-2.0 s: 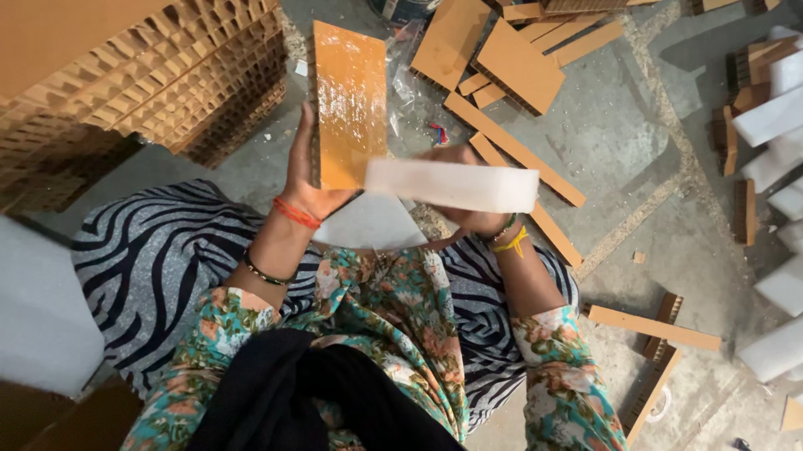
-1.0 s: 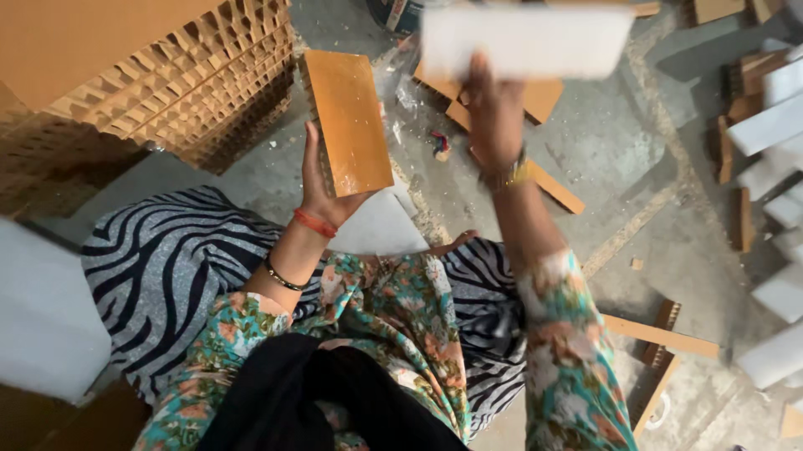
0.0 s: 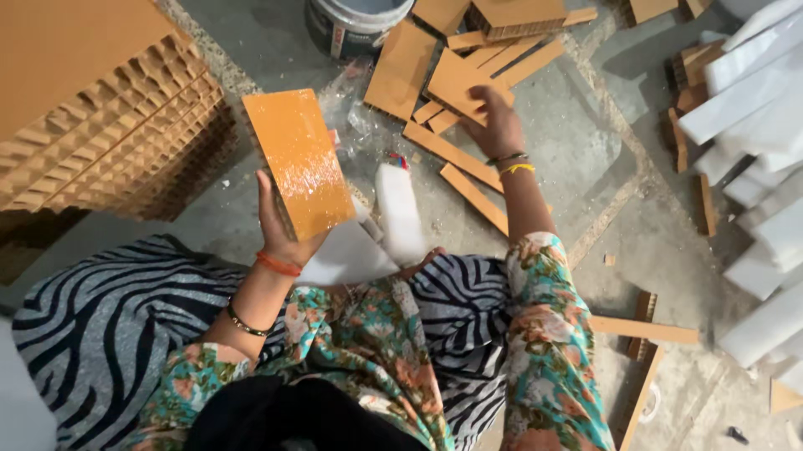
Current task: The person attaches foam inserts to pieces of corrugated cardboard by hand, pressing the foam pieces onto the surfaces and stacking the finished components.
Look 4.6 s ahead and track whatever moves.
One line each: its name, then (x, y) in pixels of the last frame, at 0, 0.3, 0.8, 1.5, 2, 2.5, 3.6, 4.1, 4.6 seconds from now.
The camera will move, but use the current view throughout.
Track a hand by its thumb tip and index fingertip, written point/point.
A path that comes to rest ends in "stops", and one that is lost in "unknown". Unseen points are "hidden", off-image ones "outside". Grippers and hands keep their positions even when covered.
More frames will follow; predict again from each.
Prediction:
honeycomb cardboard piece: (299, 163) (320, 163) (311, 172) (320, 186) (311, 215) outside outside outside hidden
honeycomb cardboard piece: (467, 85) (475, 78) (277, 208) (233, 266) outside outside outside outside hidden
left hand: (255, 169)/(312, 140) (280, 169)/(327, 161) (318, 195)/(313, 151) (337, 221)/(324, 162) (324, 261)/(299, 160) outside outside outside unknown
right hand: (459, 132)/(469, 96) (470, 133)/(490, 87) (356, 222)/(369, 140) (351, 253)/(364, 167) (367, 279)/(371, 184) (441, 196)/(475, 133) (409, 206)/(425, 157) (403, 202)/(419, 152) (467, 128)/(473, 116)

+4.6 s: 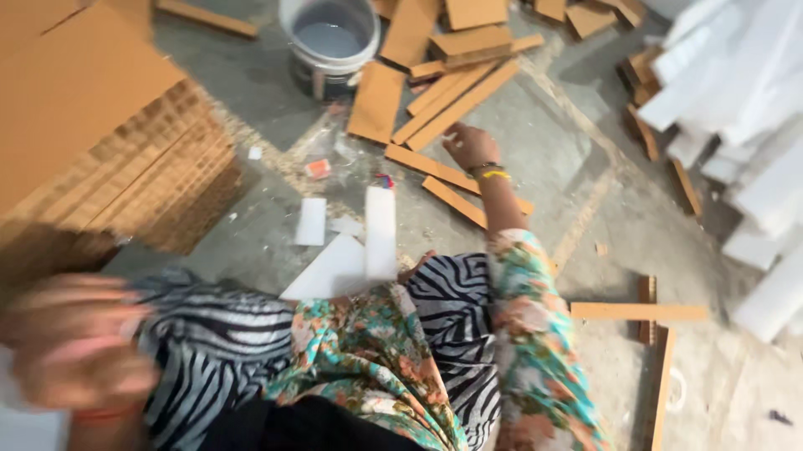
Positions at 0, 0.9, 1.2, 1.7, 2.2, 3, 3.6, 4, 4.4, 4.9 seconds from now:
white foam block: (380, 233) (380, 233) (380, 233) (389, 215) (466, 133) outside (408, 5) (387, 165) (384, 181) (419, 145)
honeycomb cardboard piece: (375, 101) (409, 89) (344, 168) (307, 189) (315, 185) (323, 193) (311, 183) (316, 179) (319, 214) (342, 209)
right hand: (442, 145)/(446, 134) (402, 103)/(431, 91) (382, 230)/(385, 173) (396, 227)/(372, 231) (461, 150)/(468, 123) outside (400, 24)/outside (363, 200)/(370, 177) (350, 206)/(355, 186) (371, 168)/(377, 158)

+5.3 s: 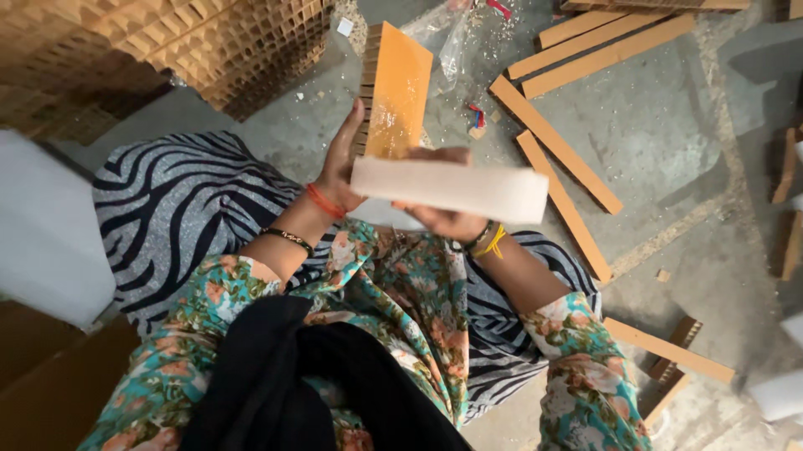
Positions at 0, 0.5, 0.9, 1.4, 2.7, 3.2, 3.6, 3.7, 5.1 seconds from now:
white foam block: (449, 188) (523, 120) (563, 103) (571, 130) (477, 175) (524, 107) (473, 138) (467, 139) (504, 100)
honeycomb cardboard piece: (395, 98) (427, 144) (420, 125) (432, 172) (393, 93) (410, 130) (390, 107) (378, 99) (386, 99)
left hand: (361, 110)/(400, 111) (393, 127)/(430, 138) (376, 109)/(419, 117) (413, 135)/(439, 149) (353, 78)/(401, 82) (379, 109)/(416, 113) (357, 89)/(404, 95) (346, 86)/(389, 84) (345, 100)/(396, 100)
right hand: (400, 199)/(414, 164) (460, 108)/(495, 73) (502, 92)/(539, 63) (508, 113)/(535, 85) (441, 180)/(449, 149) (470, 115)/(490, 93) (423, 159)/(438, 136) (417, 164)/(433, 145) (481, 128)/(473, 105)

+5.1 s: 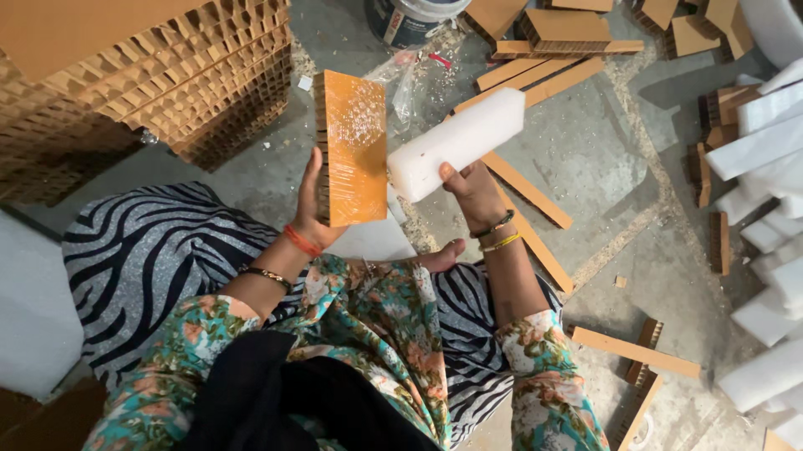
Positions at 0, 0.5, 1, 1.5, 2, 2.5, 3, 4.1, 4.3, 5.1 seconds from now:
white foam block: (455, 143) (427, 157) (389, 159) outside outside outside outside (455, 134) (441, 136) (441, 136)
honeycomb cardboard piece: (353, 148) (349, 141) (337, 124) (367, 141) (369, 140) (370, 142) (369, 139) (355, 135) (363, 140) (365, 146)
honeycomb cardboard piece: (567, 29) (567, 29) (567, 29) (567, 29) (567, 29) (567, 29) (567, 29) (567, 29) (567, 29) (601, 82)
narrow cardboard strip: (568, 49) (568, 49) (568, 49) (568, 49) (568, 49) (568, 49) (568, 49) (568, 49) (568, 49) (621, 95)
left hand: (316, 150)/(362, 149) (310, 139)/(356, 136) (320, 136)/(346, 119) (347, 143)/(366, 136) (350, 140)/(362, 129) (351, 139)/(364, 125) (352, 138)/(362, 124) (331, 133)/(362, 130) (342, 138)/(365, 134) (344, 141)/(363, 135)
right hand: (439, 167)/(430, 149) (416, 183)/(412, 171) (409, 163)/(392, 169) outside outside outside (491, 2)/outside (447, 158)/(452, 120) (526, 54)/(559, 39) (588, 91)/(589, 92)

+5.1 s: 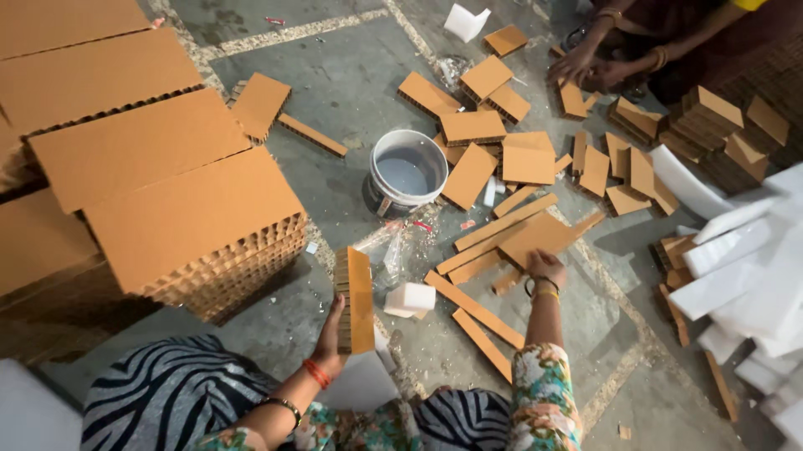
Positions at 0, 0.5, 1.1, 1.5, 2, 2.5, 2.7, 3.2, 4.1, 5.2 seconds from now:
honeycomb cardboard piece: (355, 301) (348, 299) (336, 302) (357, 313) (359, 316) (363, 317) (357, 319) (358, 316) (362, 322) (354, 325)
honeycomb cardboard piece: (537, 241) (532, 297) (385, 289) (378, 313) (380, 316) (385, 317) (380, 319) (380, 317) (387, 321) (377, 324)
narrow cardboard strip: (552, 251) (552, 312) (539, 304) stops
left hand: (337, 298)/(353, 291) (331, 298)/(354, 286) (325, 305)/(352, 298) (352, 338)/(351, 286) (370, 350)/(350, 283) (371, 359)/(353, 288) (357, 355)/(348, 286) (363, 362)/(354, 284) (371, 361)/(358, 287) (358, 356)/(346, 287)
right hand: (532, 246)/(533, 246) (539, 318)/(538, 302) (427, 316)/(420, 299) (377, 365)/(388, 306) (376, 367)/(390, 303) (379, 367)/(393, 308) (377, 365)/(391, 305) (374, 373)/(388, 303) (380, 373)/(393, 303) (370, 377)/(386, 302)

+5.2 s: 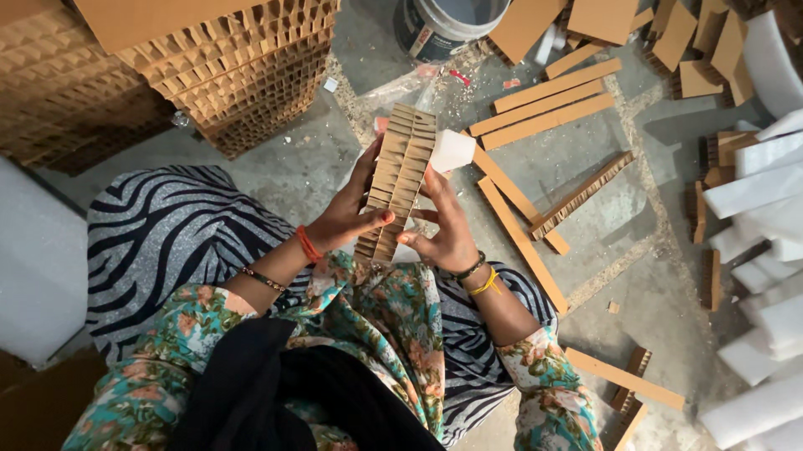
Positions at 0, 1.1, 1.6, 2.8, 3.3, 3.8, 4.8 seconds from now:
honeycomb cardboard piece: (385, 183) (388, 187) (382, 189) (376, 156) (39, 102) outside hidden
honeycomb cardboard piece: (410, 187) (413, 192) (406, 193) (406, 147) (127, 38) (12, 33) hidden
left hand: (389, 217)/(381, 137) (398, 218)/(388, 140) (390, 211)/(381, 139) (387, 198)/(343, 124) (141, 199)/outside outside unknown
right hand: (395, 241)/(426, 162) (396, 241)/(426, 169) (397, 239)/(427, 163) (404, 209)/(443, 171) (489, 190)/(516, 158) (495, 178)/(513, 154) (611, 149)/(610, 149)

